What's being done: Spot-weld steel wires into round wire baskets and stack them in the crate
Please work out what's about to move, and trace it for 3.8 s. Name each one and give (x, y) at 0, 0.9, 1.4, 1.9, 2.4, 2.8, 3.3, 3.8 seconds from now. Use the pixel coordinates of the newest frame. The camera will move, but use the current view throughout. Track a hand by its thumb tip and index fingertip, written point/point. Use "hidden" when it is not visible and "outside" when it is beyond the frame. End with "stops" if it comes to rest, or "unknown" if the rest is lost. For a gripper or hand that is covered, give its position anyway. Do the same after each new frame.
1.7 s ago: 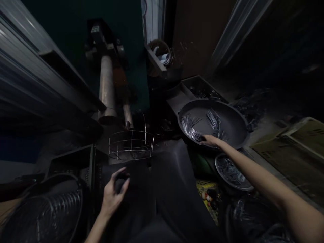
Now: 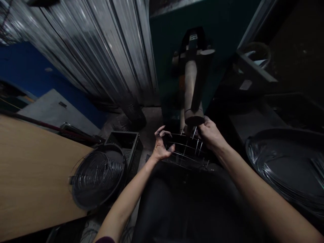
round wire basket: (186, 150) (187, 150) (210, 217) (180, 204) (183, 188) (191, 192) (186, 193) (188, 189)
curved steel handle wire: (195, 132) (193, 132) (215, 148) (182, 155) (197, 152) (196, 156) (199, 166) (205, 163)
right hand: (193, 116)/(196, 120) (192, 117)/(196, 118) (251, 194)/(246, 181) (203, 161)/(197, 157) (188, 140)/(187, 141) (191, 142)/(189, 136) (191, 195)/(190, 195) (215, 200)/(210, 200)

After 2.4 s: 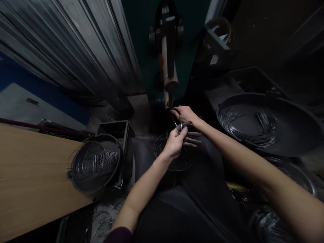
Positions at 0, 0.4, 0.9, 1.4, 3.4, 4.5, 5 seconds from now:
curved steel handle wire: (180, 119) (179, 123) (182, 128) (187, 128) (177, 127) (176, 132) (184, 125)
left hand: (190, 126)/(192, 124) (182, 131)/(185, 131) (179, 124)/(183, 127) (174, 118)/(176, 120) (169, 118)/(174, 113) (170, 120)/(173, 116) (167, 116)/(170, 114)
right hand: (172, 112)/(172, 114) (175, 114)/(173, 109) (178, 150)/(178, 153) (194, 149)/(192, 152) (180, 144)/(181, 145) (175, 148)/(177, 139) (186, 146)/(185, 147)

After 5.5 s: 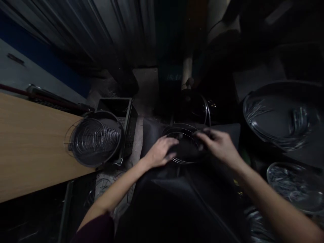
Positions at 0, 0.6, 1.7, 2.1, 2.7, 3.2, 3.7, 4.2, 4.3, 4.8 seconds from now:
round wire basket: (183, 143) (189, 127) (191, 99) (193, 98) (193, 100) (187, 101) (187, 105) (189, 108) (188, 111) (189, 130)
curved steel handle wire: (208, 110) (205, 85) (207, 71) (200, 67) hidden hidden hidden (207, 76) (220, 70) (216, 109)
left hand: (178, 150)/(182, 138) (183, 131)/(182, 111) (184, 106)/(179, 83) (183, 101)/(180, 77) (179, 102)/(173, 81) (176, 99)/(166, 77) (177, 98)/(169, 83) (170, 120)/(169, 87) (167, 117)/(166, 90) (194, 129)/(194, 133)
right hand: (196, 129)/(195, 133) (192, 96)/(197, 98) (195, 65)/(205, 67) (194, 64)/(205, 65) (198, 57)/(208, 65) (192, 58)/(202, 60) (194, 59)/(202, 60) (210, 54)/(215, 60) (209, 73)/(208, 83) (252, 124)/(240, 107)

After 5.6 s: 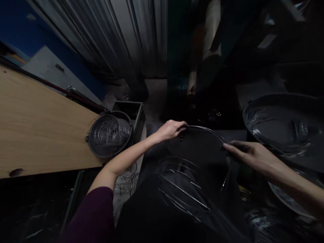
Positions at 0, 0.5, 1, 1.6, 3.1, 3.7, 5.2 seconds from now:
round wire basket: (185, 184) (183, 181) (184, 181) (186, 182) (190, 154) (188, 152) (188, 151)
curved steel handle wire: (205, 129) (204, 133) (209, 136) (203, 133) (197, 90) (195, 90) (200, 91)
left hand: (185, 129)/(188, 129) (177, 130)/(184, 126) (182, 133)/(189, 128) (181, 132)/(188, 128) (181, 93)/(185, 91) (181, 92)/(182, 93) (178, 93)/(176, 95)
right hand: (223, 145)/(223, 148) (221, 153)/(219, 149) (226, 161)/(222, 156) (219, 148)/(212, 141) (208, 98)/(203, 93) (206, 95)/(204, 98) (216, 99)/(209, 108)

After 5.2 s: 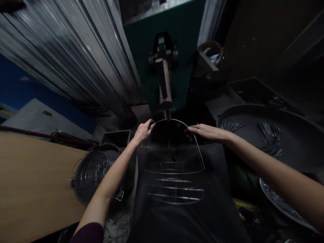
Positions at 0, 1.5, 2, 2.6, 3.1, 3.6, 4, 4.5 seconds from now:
round wire basket: (176, 181) (165, 140) (159, 140) (154, 138) (154, 135) stops
curved steel handle wire: (172, 120) (190, 116) (177, 121) (177, 122) (178, 120) (179, 117) (179, 117) (179, 115)
short steel wire piece: hidden hidden hidden (223, 160) (182, 132) (168, 124) stops
left hand: (155, 124)/(155, 126) (145, 137)/(149, 137) (144, 136)/(148, 135) (142, 135)/(147, 135) (143, 133)/(148, 132) (143, 129)/(148, 129) (144, 128)/(149, 128) (144, 126)/(149, 127)
right hand: (185, 126)/(184, 133) (276, 180)/(277, 187) unknown

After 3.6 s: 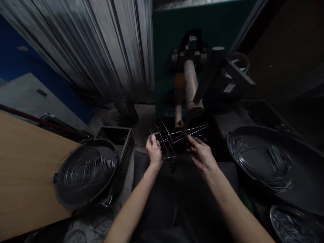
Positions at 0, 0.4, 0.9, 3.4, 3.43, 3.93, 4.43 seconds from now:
round wire basket: (165, 140) (165, 141) (166, 141) (164, 150) (165, 149) (166, 149) (167, 155)
curved steel handle wire: (199, 128) (199, 127) (200, 125) (202, 145) (204, 145) (205, 153) (204, 153)
left hand: (153, 134)/(157, 134) (154, 132)/(158, 133) (154, 130)/(159, 131) (152, 144)/(155, 149) (152, 144)/(156, 149) (154, 147)/(157, 153) (154, 148)/(156, 155)
right hand: (187, 136)/(189, 137) (185, 134)/(190, 136) (187, 131)/(190, 134) (296, 217)/(284, 213) (289, 209)/(278, 203) (210, 157)/(205, 155) (210, 156)/(206, 155)

